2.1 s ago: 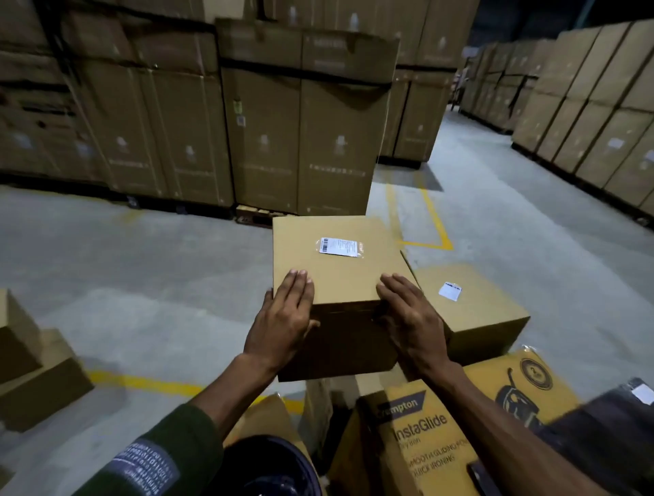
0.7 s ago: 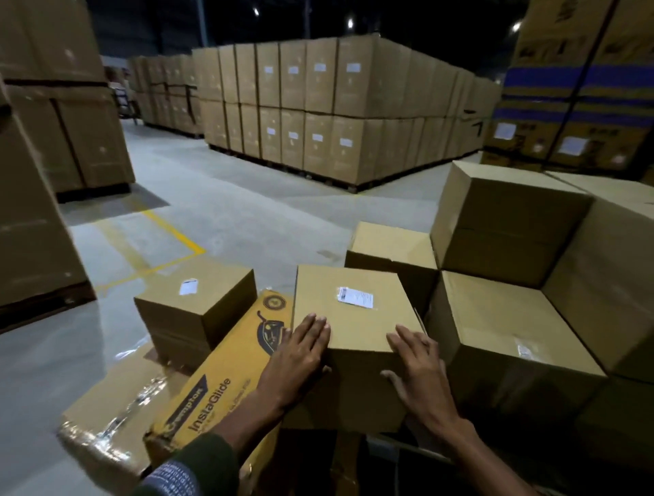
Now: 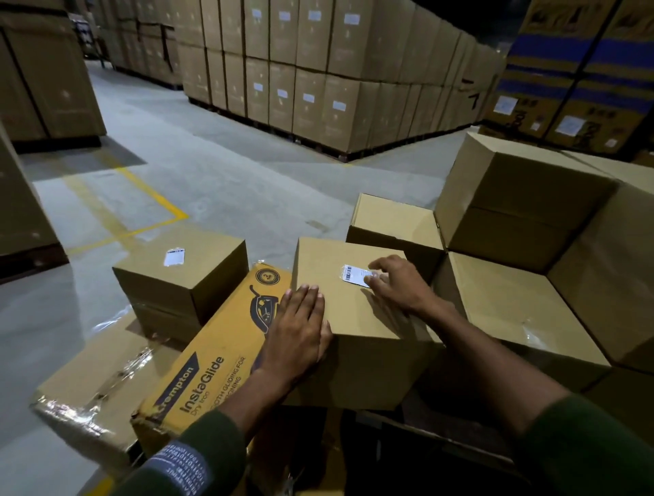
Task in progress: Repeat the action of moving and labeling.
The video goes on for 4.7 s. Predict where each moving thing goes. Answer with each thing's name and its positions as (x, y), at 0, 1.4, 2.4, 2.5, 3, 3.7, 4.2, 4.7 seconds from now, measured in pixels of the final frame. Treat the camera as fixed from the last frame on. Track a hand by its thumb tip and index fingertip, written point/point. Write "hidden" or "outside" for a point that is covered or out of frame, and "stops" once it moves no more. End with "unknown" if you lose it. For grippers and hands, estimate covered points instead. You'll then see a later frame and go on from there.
white barcode label: (359, 276) (366, 248) (365, 263) (353, 263) (368, 266) (347, 268) (362, 264) (376, 286)
left hand: (324, 320)/(316, 298) (324, 321)/(316, 299) (326, 319)/(317, 300) (325, 321)/(317, 301) (325, 317)/(312, 302) (325, 316)/(311, 302) (324, 320)/(312, 313) (329, 328)/(305, 300)
right hand: (367, 277)/(371, 268) (370, 254)/(372, 258) (370, 257)/(372, 269) (358, 255)/(361, 268) (373, 260)/(373, 270) (350, 260)/(353, 272) (364, 259)/(364, 267) (395, 288)/(392, 291)

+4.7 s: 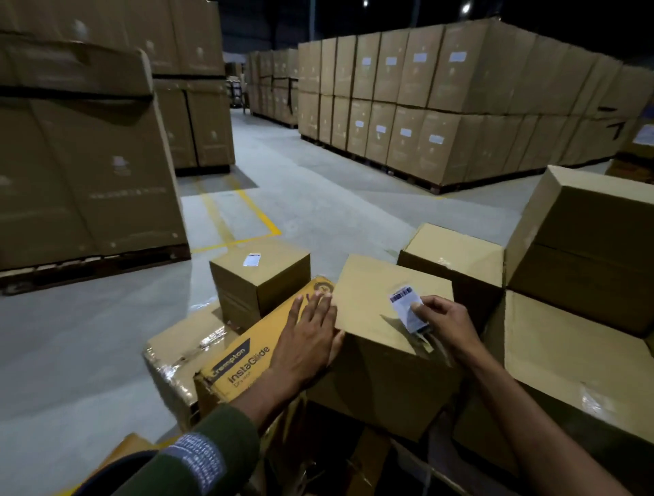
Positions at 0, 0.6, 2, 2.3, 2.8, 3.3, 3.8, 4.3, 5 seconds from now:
plain brown cardboard box: (386, 346) (386, 346) (386, 346) (386, 346) (386, 346) (384, 338) (363, 307) (403, 228) (473, 191)
white barcode label: (409, 309) (164, 405) hidden hidden hidden hidden hidden hidden hidden
left hand: (341, 330)/(330, 303) (91, 480)/(73, 447) (265, 402)/(258, 354) (333, 387)/(326, 339) (353, 361)/(354, 300) (347, 346)/(357, 296) (301, 315)/(322, 275) (338, 238)/(349, 190) (431, 185)/(442, 140)
right hand: (414, 308)/(411, 310) (183, 401)/(174, 397) (319, 365)/(316, 362) (400, 366)/(401, 361) (407, 383)/(428, 333) (405, 375)/(421, 329) (384, 347)/(394, 297) (419, 263)/(435, 212) (499, 208)/(523, 159)

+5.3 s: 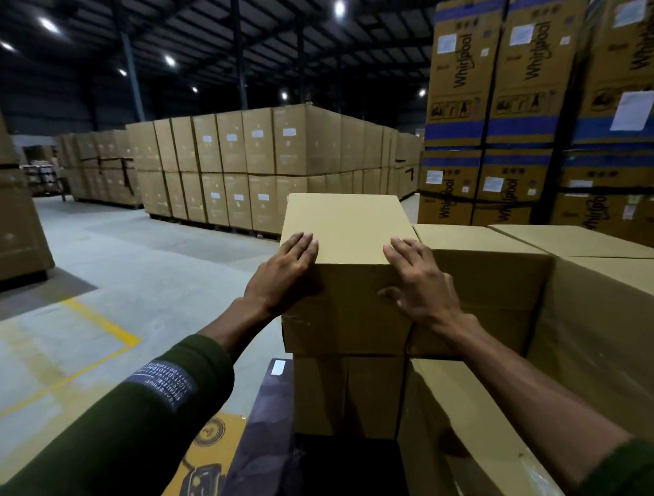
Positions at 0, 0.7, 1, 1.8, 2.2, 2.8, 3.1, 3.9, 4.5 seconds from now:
plain brown cardboard box: (347, 269) (352, 277) (353, 283) (346, 287) stops
plain brown cardboard box: (88, 464) (88, 464) (88, 464) (88, 464) (88, 464) (88, 464) (88, 464) (80, 479) (44, 483)
left hand: (314, 286)/(312, 238) (319, 281)/(319, 236) (324, 279)/(322, 235) (337, 288)/(327, 241) (295, 355)/(276, 313) (141, 482)/(99, 451) (112, 485)/(65, 467) outside outside
right hand: (384, 293)/(389, 244) (381, 289)/(386, 244) (390, 278)/(389, 243) (393, 280)/(397, 260) (335, 331)/(331, 317) (205, 422)/(195, 401) (176, 428)/(166, 408) (133, 467)/(111, 422) (103, 452)/(66, 429)

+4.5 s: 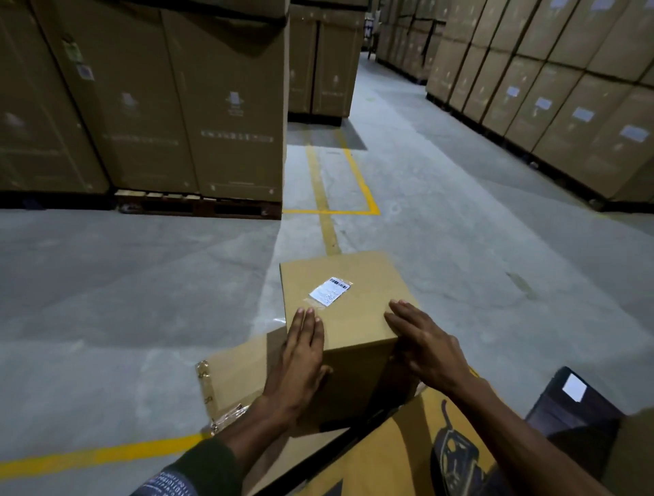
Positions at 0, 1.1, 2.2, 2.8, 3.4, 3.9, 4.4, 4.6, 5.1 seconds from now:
plain brown cardboard box: (349, 332) outside outside stops
white barcode label: (330, 291) (330, 291) outside outside outside outside outside outside outside
left hand: (327, 357)/(315, 310) outside outside outside outside outside outside outside outside

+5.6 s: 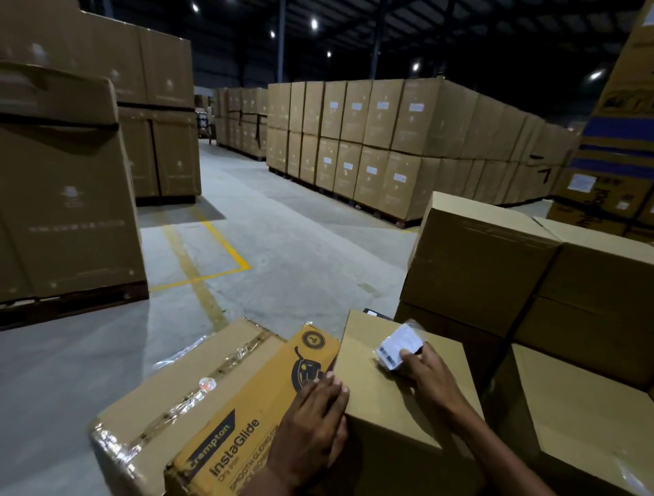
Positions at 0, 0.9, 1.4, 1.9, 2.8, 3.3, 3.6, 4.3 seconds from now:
white barcode label: (400, 346) (399, 329) (408, 336) (318, 372) outside hidden hidden hidden
left hand: (344, 420)/(345, 391) (341, 419)/(342, 388) (342, 427)/(341, 391) outside/(245, 459) outside outside outside outside/(356, 429)
right hand: (402, 350)/(399, 350) (397, 336)/(395, 334) (408, 345)/(402, 344) (327, 388)/(333, 387) outside outside outside (466, 481)/(459, 471)

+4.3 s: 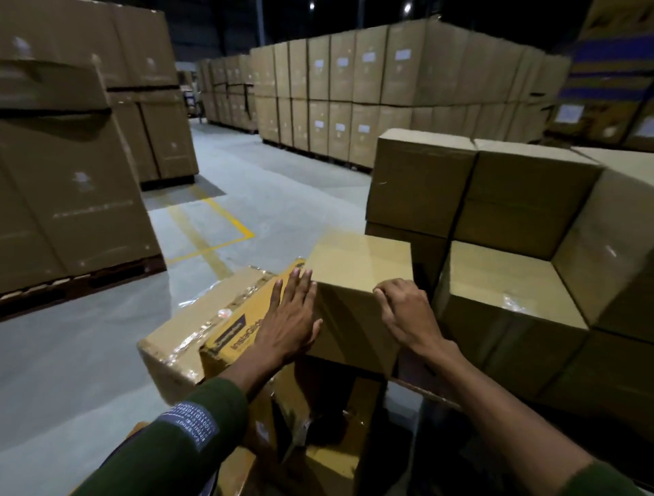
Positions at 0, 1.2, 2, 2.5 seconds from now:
plain brown cardboard box: (358, 299) (384, 277) stops
left hand: (320, 316)/(313, 278) (355, 275)/(358, 245) (356, 272)/(359, 243) (367, 276)/(361, 247)
right hand: (377, 292)/(378, 293) (404, 291)/(416, 264) stops

